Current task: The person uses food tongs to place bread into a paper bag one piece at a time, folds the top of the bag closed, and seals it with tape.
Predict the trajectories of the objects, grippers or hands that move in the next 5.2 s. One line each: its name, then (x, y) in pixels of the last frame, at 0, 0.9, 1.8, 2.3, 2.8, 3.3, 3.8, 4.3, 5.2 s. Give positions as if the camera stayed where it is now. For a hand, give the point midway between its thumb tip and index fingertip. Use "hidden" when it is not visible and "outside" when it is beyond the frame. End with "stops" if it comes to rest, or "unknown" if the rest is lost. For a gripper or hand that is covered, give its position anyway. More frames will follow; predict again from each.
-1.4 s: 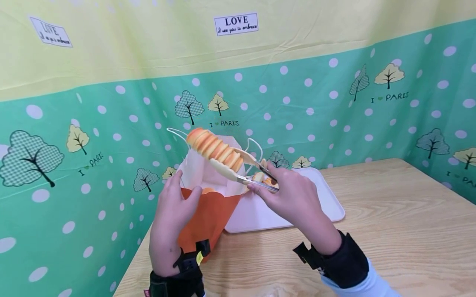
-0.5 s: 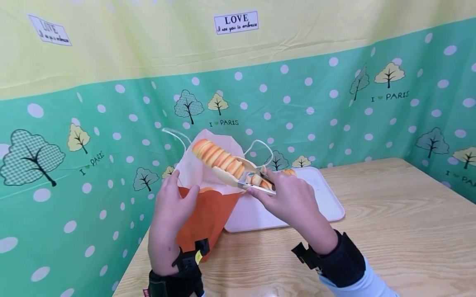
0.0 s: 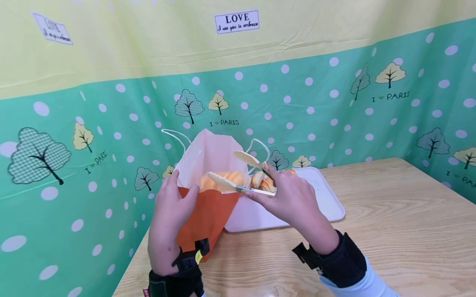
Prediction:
food tongs with cream tips: (251, 178) (296, 139) (277, 185) (284, 190) (293, 196) (292, 194) (294, 197) (283, 201) (292, 156)
croissant: (257, 179) (257, 179) (259, 180) (257, 195) (267, 198) (267, 197) (263, 199) (263, 199) (269, 140)
right hand: (253, 180) (299, 143) (272, 188) (289, 197) (295, 204) (294, 200) (292, 203) (282, 206) (296, 158)

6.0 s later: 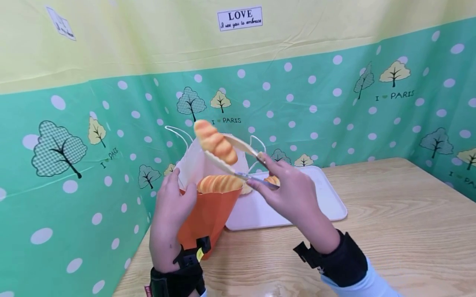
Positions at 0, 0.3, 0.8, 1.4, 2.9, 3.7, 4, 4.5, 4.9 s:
food tongs with cream tips: (249, 167) (247, 172) (254, 167) (287, 145) (274, 192) (308, 189) (301, 190) (293, 191) (292, 188)
croissant: (215, 142) (215, 156) (211, 180) stops
round crosshatched bun: (246, 188) (246, 188) (246, 188) (246, 188) (251, 190) (267, 190) stops
right hand: (253, 169) (248, 175) (255, 168) (287, 146) (272, 200) (311, 196) (303, 190) (293, 191) (293, 188)

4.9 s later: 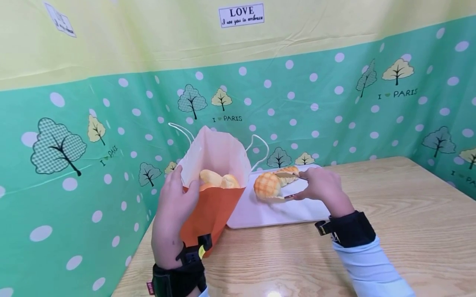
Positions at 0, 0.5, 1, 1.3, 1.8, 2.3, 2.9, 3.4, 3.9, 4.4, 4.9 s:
food tongs with cream tips: (293, 186) (299, 165) (300, 140) (281, 146) (253, 173) (259, 165) (303, 136) (304, 178) (307, 181) (301, 187) (315, 187)
round crosshatched bun: (267, 186) (269, 154) (262, 106) (236, 113) (207, 158) hidden hidden hidden hidden hidden hidden
right hand: (295, 187) (303, 166) (304, 140) (287, 149) (257, 174) (266, 167) (307, 139) (307, 179) (307, 185) (303, 189) (320, 188)

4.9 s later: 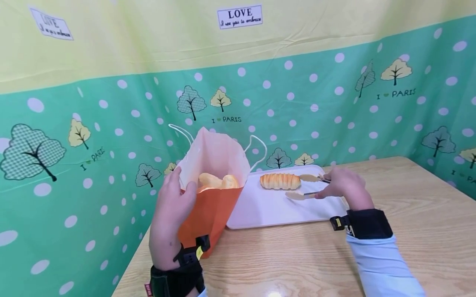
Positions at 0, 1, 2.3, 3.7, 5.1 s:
food tongs with cream tips: (315, 187) (301, 186) (301, 154) (248, 171) hidden
ridged spiral bread roll: (280, 181) (278, 180) (277, 137) (213, 149) (202, 177)
right hand: (319, 188) (303, 188) (306, 155) (249, 174) unknown

